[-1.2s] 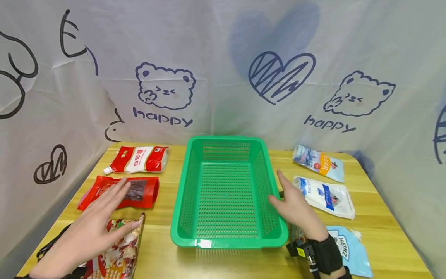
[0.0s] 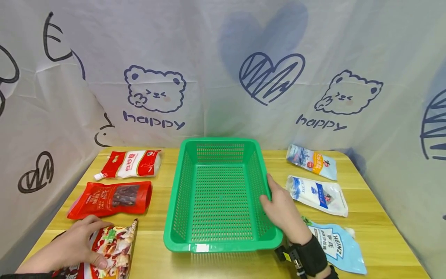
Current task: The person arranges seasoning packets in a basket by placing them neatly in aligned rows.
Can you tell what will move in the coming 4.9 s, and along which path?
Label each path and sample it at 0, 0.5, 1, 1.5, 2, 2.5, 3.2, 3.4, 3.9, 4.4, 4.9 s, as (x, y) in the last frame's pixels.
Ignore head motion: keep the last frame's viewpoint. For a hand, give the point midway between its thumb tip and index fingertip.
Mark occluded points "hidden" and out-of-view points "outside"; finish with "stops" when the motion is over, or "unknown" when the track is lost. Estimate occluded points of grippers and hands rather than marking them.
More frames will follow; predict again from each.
dark red fish seasoning packet: (92, 254) (87, 259) (93, 253) (91, 231) (125, 198) (166, 195) (184, 196) (187, 196) (196, 191) (219, 160) (233, 146)
left hand: (117, 235) (117, 236) (122, 222) (118, 198) (149, 171) (191, 170) (210, 178) (213, 180) (216, 170) (208, 158) (207, 157)
right hand: (262, 180) (262, 180) (262, 180) (262, 180) (262, 179) (270, 170) (226, 175) (224, 178) (230, 177) (254, 163) (267, 159)

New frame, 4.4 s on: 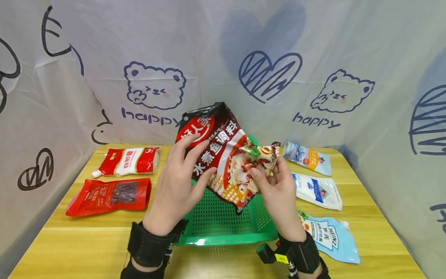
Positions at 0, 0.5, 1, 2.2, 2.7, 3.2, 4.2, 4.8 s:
dark red fish seasoning packet: (224, 157) (237, 143) (229, 143) (236, 151) (245, 152) (257, 145) (246, 162) (243, 163)
left hand: (211, 155) (209, 154) (208, 151) (207, 152) (208, 151) (215, 154) (209, 167) (206, 167)
right hand: (255, 159) (267, 156) (256, 159) (251, 161) (251, 162) (263, 157) (278, 156) (270, 152)

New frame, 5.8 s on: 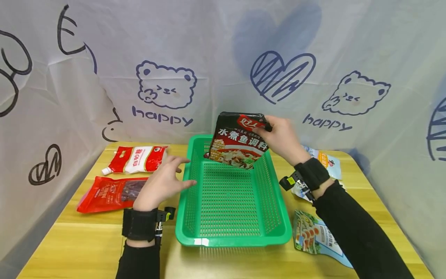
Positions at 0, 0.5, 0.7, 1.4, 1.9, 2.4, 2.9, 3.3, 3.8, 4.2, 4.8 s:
dark red fish seasoning packet: (239, 141) (233, 144) (232, 144) (228, 143) stops
left hand: (192, 169) (191, 173) (190, 173) (189, 173) (191, 173) (191, 172) (190, 171) (190, 172) (191, 173) (186, 159) (168, 138)
right hand: (250, 128) (241, 131) (238, 130) (238, 123) (243, 120) (261, 119) (272, 148) (268, 167) (268, 171) stops

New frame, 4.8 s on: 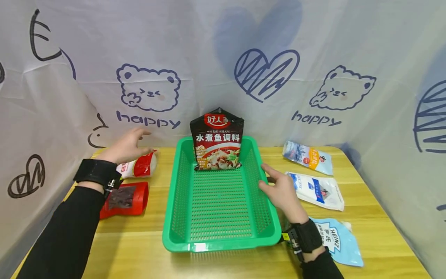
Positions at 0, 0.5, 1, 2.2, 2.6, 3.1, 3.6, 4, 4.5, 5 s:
red and white sugar pouch: (128, 167) (128, 168) (130, 167) (127, 159) (138, 154) (158, 157) (189, 172) (201, 178) (208, 180) (212, 182)
left hand: (155, 142) (147, 156) (148, 157) (142, 143) (150, 138) (165, 143) (194, 162) (208, 169) (220, 175) (227, 181)
right hand: (258, 171) (258, 170) (258, 171) (257, 171) (258, 171) (258, 171) (258, 171) (260, 167) (253, 170) (231, 186)

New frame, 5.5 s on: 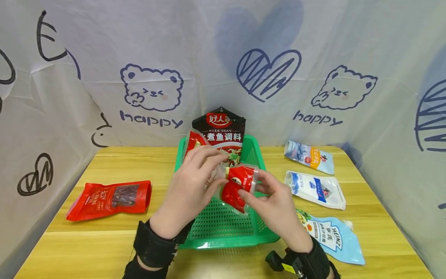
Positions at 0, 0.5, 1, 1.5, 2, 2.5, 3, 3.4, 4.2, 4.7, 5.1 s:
red and white sugar pouch: (220, 175) (221, 160) (221, 156) (217, 156) (224, 163) (233, 176) (235, 176) (241, 169) (242, 185) (233, 173) (228, 157)
left hand: (226, 168) (189, 142) (191, 144) (186, 145) (197, 153) (213, 159) (212, 155) (227, 168) (229, 180) (223, 171) (183, 156)
right hand: (240, 180) (251, 173) (252, 174) (250, 172) (252, 172) (244, 179) (245, 179) (252, 174) (266, 165) (244, 152) (231, 135)

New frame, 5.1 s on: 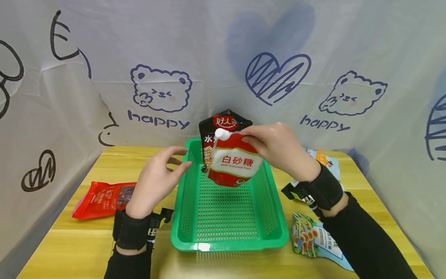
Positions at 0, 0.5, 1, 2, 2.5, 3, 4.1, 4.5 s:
left hand: (190, 157) (186, 172) (186, 173) (187, 174) (186, 173) (186, 172) (138, 193) (139, 195)
right hand: (239, 137) (229, 137) (224, 140) (264, 140) (267, 173) stops

